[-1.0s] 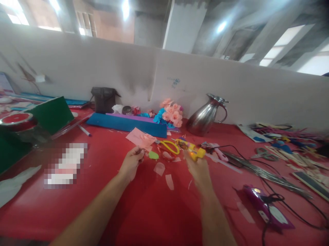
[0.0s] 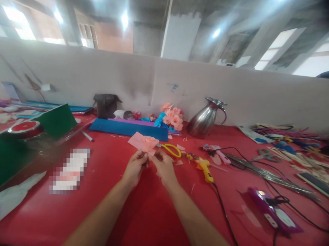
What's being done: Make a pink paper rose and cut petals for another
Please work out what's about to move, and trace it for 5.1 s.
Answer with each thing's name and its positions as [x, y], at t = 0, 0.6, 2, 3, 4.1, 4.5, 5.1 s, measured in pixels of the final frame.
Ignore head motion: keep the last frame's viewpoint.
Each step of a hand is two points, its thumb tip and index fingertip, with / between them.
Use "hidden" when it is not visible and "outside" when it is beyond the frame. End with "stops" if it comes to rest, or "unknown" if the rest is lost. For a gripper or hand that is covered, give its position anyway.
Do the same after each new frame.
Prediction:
right hand: [150, 153]/[152, 156] [153, 152]/[156, 155] [156, 155]/[161, 152] [152, 157]/[156, 157] [155, 158]/[158, 157] [152, 158]/[155, 157] [152, 158]/[156, 157]

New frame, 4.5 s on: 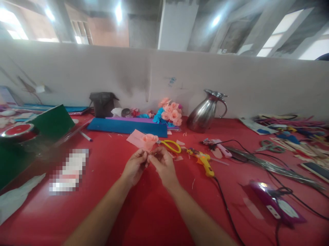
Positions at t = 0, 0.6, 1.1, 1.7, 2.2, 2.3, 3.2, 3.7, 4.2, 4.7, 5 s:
yellow hot glue gun: [204, 160] [204, 160] [195, 153] [216, 146] [185, 146] [182, 149] [168, 157] [170, 157] [172, 156] stops
right hand: [150, 156]/[154, 154] [150, 155]/[154, 154] [191, 153]/[192, 151] [209, 153]/[211, 151] [181, 148]/[181, 149] [176, 150]/[176, 153] [164, 162]/[161, 157] [165, 162]/[163, 156] [167, 162]/[165, 156] [168, 161]/[166, 155] [169, 160]/[167, 156]

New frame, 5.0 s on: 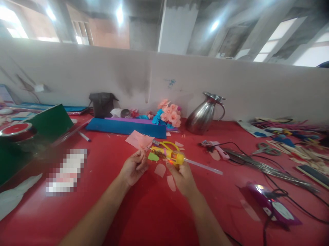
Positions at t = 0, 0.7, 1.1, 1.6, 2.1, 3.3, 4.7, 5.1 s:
pink paper rose: [144, 142] [145, 142] [144, 142] [145, 142] [145, 142] [150, 144] stops
yellow hot glue gun: [173, 156] [177, 156] [208, 157] [210, 164] stops
right hand: [168, 161]/[166, 157] [171, 160]/[170, 155] [201, 155]/[201, 158] [162, 152]/[162, 154] [149, 153]/[153, 153] [158, 153]/[161, 149] [151, 151]/[152, 154] [155, 148]/[158, 149]

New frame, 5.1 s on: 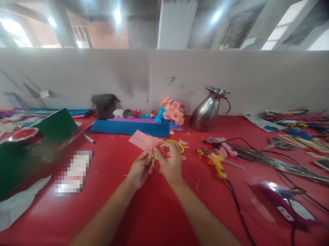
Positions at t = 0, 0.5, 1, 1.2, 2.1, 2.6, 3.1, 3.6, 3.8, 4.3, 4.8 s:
pink paper rose: [154, 144] [153, 145] [143, 142] [142, 141] [147, 142] [153, 144] [151, 145] [151, 146] stops
yellow hot glue gun: [217, 163] [217, 163] [217, 163] [217, 163] [217, 163] [217, 163] [217, 163] [216, 161] [215, 160] [199, 149] [176, 155]
left hand: [153, 155]/[152, 157] [152, 156]/[151, 159] [147, 153]/[143, 156] [147, 151]/[145, 154] [149, 153]/[148, 152] [154, 155]/[155, 155] [152, 154]/[151, 155] [151, 156]/[149, 156] [152, 156]/[150, 157] [152, 155]/[151, 156] [153, 156]/[153, 157]
right hand: [158, 148]/[161, 149] [155, 150]/[162, 146] [153, 157]/[154, 161] [149, 159]/[147, 157] [151, 158]/[150, 160] [155, 155]/[159, 156] [186, 145]/[186, 145] unknown

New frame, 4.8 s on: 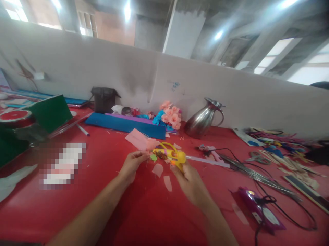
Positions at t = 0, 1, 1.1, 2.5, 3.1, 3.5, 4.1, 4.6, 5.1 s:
yellow hot glue gun: [174, 156] [173, 157] [174, 158] [210, 167] stops
right hand: [172, 164]/[171, 165] [171, 164]/[169, 165] [172, 164]/[170, 165] [154, 154]/[156, 152] [156, 153]/[155, 153] [156, 154]/[159, 152] [160, 154]/[162, 154] [156, 157]/[160, 154] [157, 155]/[162, 153]

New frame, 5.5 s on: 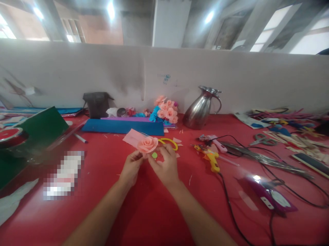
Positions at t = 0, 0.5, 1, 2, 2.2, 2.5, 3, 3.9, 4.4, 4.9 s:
pink paper rose: [148, 145] [151, 145] [152, 145] [154, 145] [154, 145] [154, 145] [156, 145] [140, 139] [135, 133] [132, 135]
yellow-handled scissors: [167, 142] [167, 142] [167, 142] [167, 142] [167, 142] [167, 142] [167, 142] [161, 144] [162, 130] [166, 156]
left hand: [149, 157]/[150, 152] [150, 157]/[150, 155] [149, 155]/[150, 154] [147, 154]/[145, 154] [147, 154]/[145, 155] [147, 154]/[146, 153] [150, 158]/[150, 160] [142, 150]/[141, 150] [135, 145]/[135, 146] [133, 145]/[132, 147]
right hand: [150, 153]/[153, 153] [149, 153]/[152, 152] [150, 153]/[151, 154] [152, 154]/[156, 155] [153, 154]/[156, 154] [152, 155]/[155, 155] [153, 154]/[154, 154] [164, 150]/[165, 145] [165, 140]/[164, 127] [176, 170]/[170, 158]

